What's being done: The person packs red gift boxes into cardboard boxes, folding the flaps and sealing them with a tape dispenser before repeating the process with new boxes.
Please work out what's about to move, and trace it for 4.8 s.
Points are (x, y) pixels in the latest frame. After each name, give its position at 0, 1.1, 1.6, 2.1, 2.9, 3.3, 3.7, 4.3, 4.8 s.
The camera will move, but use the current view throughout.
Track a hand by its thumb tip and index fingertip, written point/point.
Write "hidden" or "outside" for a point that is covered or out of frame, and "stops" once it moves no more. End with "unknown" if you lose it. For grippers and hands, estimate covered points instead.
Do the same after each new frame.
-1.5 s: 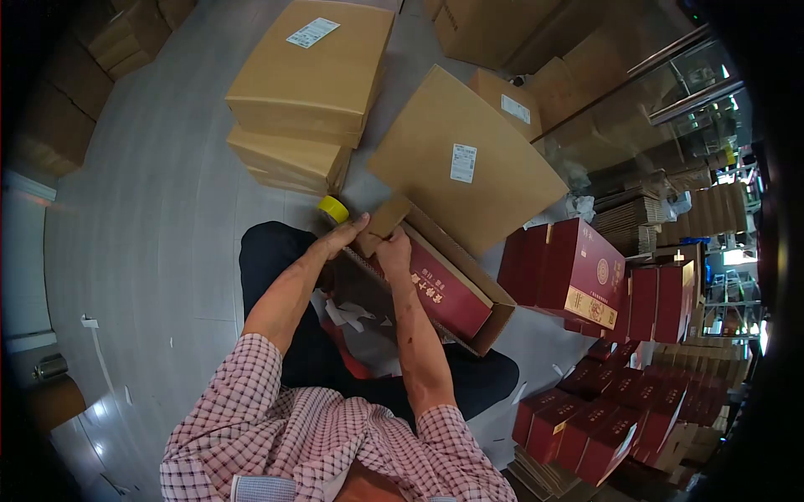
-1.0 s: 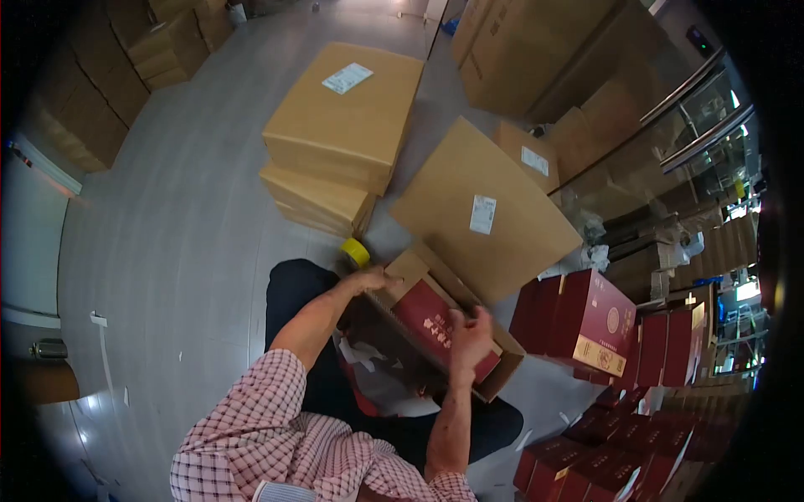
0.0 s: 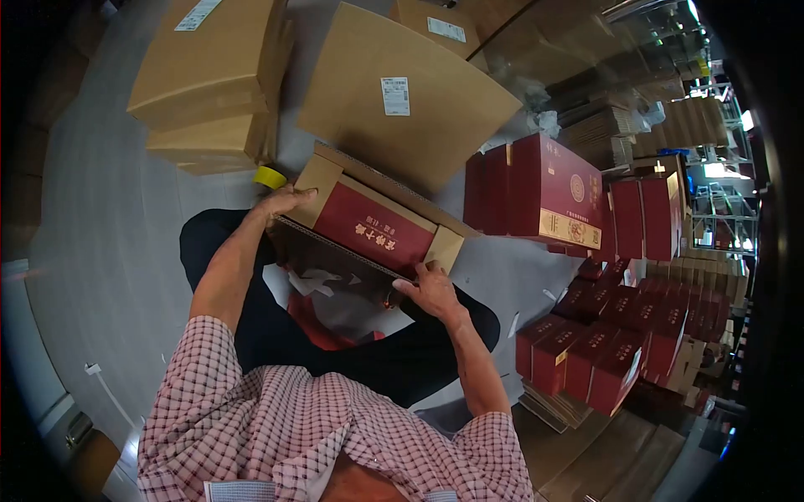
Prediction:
narrow brown cardboard box: (371, 228) (373, 221) (362, 217) (339, 200) (318, 196) (315, 193) (305, 189) (312, 201) (314, 203)
yellow tape dispenser: (270, 179) (270, 179) (270, 179) (270, 179) (270, 179) (264, 179) (260, 184) (297, 186) (289, 169)
left hand: (316, 194)/(309, 181) (304, 189)/(303, 186) (307, 188)/(296, 178) (307, 189)/(299, 180) (301, 179)/(296, 176) (309, 192)/(308, 191) (300, 186)/(297, 188) (302, 178)/(295, 178) (307, 184)/(292, 189)
right hand: (398, 286)/(419, 266) (460, 238)/(462, 240) (437, 159)/(436, 173) (314, 159)/(331, 155) (319, 158)/(330, 162) (254, 184)/(262, 168) (248, 190)/(256, 171) (272, 169)/(288, 169) (267, 152)/(282, 156)

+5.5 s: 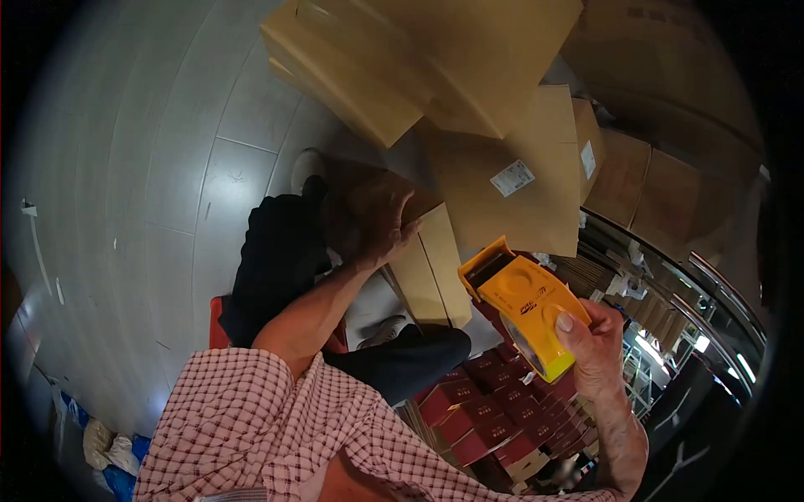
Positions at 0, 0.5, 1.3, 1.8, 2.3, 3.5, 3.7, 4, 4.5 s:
narrow brown cardboard box: (412, 254) (417, 259) (426, 269) (431, 283) (434, 278) (434, 264) (437, 266) (439, 273) (442, 281)
yellow tape dispenser: (525, 307) (518, 331) (464, 322) (453, 309) (457, 310) (458, 309) (461, 314) (462, 322) (467, 353)
left hand: (417, 222)/(409, 192) (417, 225)/(429, 211) (412, 265)/(439, 218) (414, 264)/(441, 216) (415, 260)/(443, 214) (465, 223)/(452, 213) (468, 222)/(456, 212) (466, 232)/(460, 215) (468, 275)/(462, 253)
right hand: (562, 316)/(547, 317) (551, 349)/(539, 352) (478, 341)/(471, 334) (465, 313)/(466, 313) (462, 316)/(463, 316) (466, 313)/(464, 316) (469, 320)/(467, 324) (468, 330)/(469, 332) (474, 360)/(472, 358)

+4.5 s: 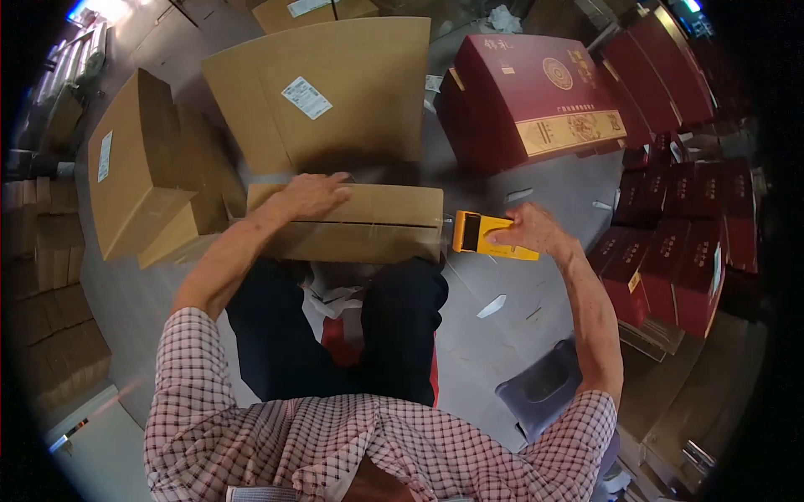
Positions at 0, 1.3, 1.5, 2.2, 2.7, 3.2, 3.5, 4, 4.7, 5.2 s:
narrow brown cardboard box: (349, 223) (369, 224) (369, 224) (359, 220) (354, 213) (323, 237) (322, 234) (380, 244) (326, 236) (342, 230)
yellow tape dispenser: (494, 236) (497, 234) (493, 234) (471, 237) (452, 233) (433, 219) (413, 195) (340, 218) (319, 222) (484, 206)
left hand: (346, 192)/(339, 185) (427, 228)/(425, 185) (440, 215)/(423, 187) (474, 209)/(466, 176) (471, 196)/(458, 159) (221, 182)/(227, 206) (212, 191)/(221, 207) (282, 204)/(308, 207) (252, 217)/(251, 205) (254, 215)/(258, 205)
right hand: (490, 238)/(509, 233) (491, 236)/(505, 226) (488, 238)/(500, 229) (464, 224)/(463, 222) (453, 223)/(449, 217) (436, 210)/(438, 209) (414, 190)/(423, 186) (331, 214)/(383, 200) (287, 228)/(340, 201) (458, 206)/(499, 188)

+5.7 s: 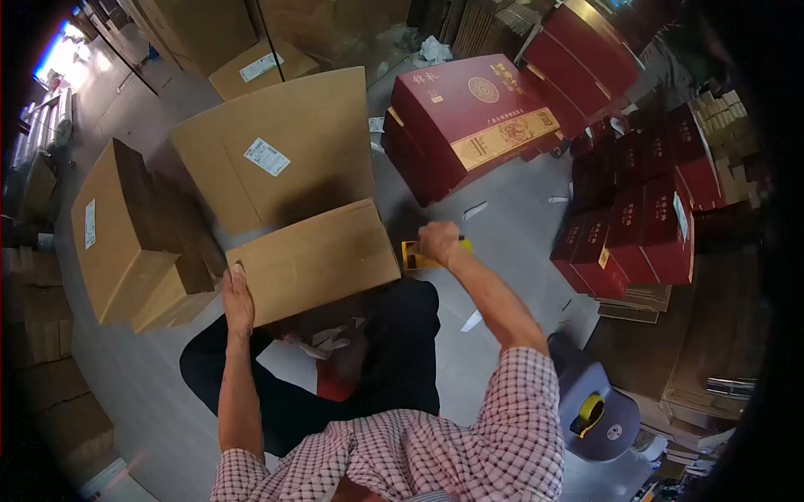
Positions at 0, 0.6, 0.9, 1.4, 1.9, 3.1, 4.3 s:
narrow brown cardboard box: (314, 266) (312, 265) (316, 263) (306, 267) (305, 269) (297, 271) (312, 322)
left hand: (237, 264)/(243, 262) (234, 267)/(239, 264) (236, 265)/(244, 262) (232, 266)/(234, 262) (233, 266)/(238, 260) (234, 265)/(233, 256) (236, 342)/(239, 322)
right hand: (413, 253)/(426, 242) (424, 299)/(428, 300) (397, 182)/(378, 185) (343, 202)/(371, 164) (306, 248)/(324, 196) (327, 213)/(352, 171) (400, 262)/(377, 271)

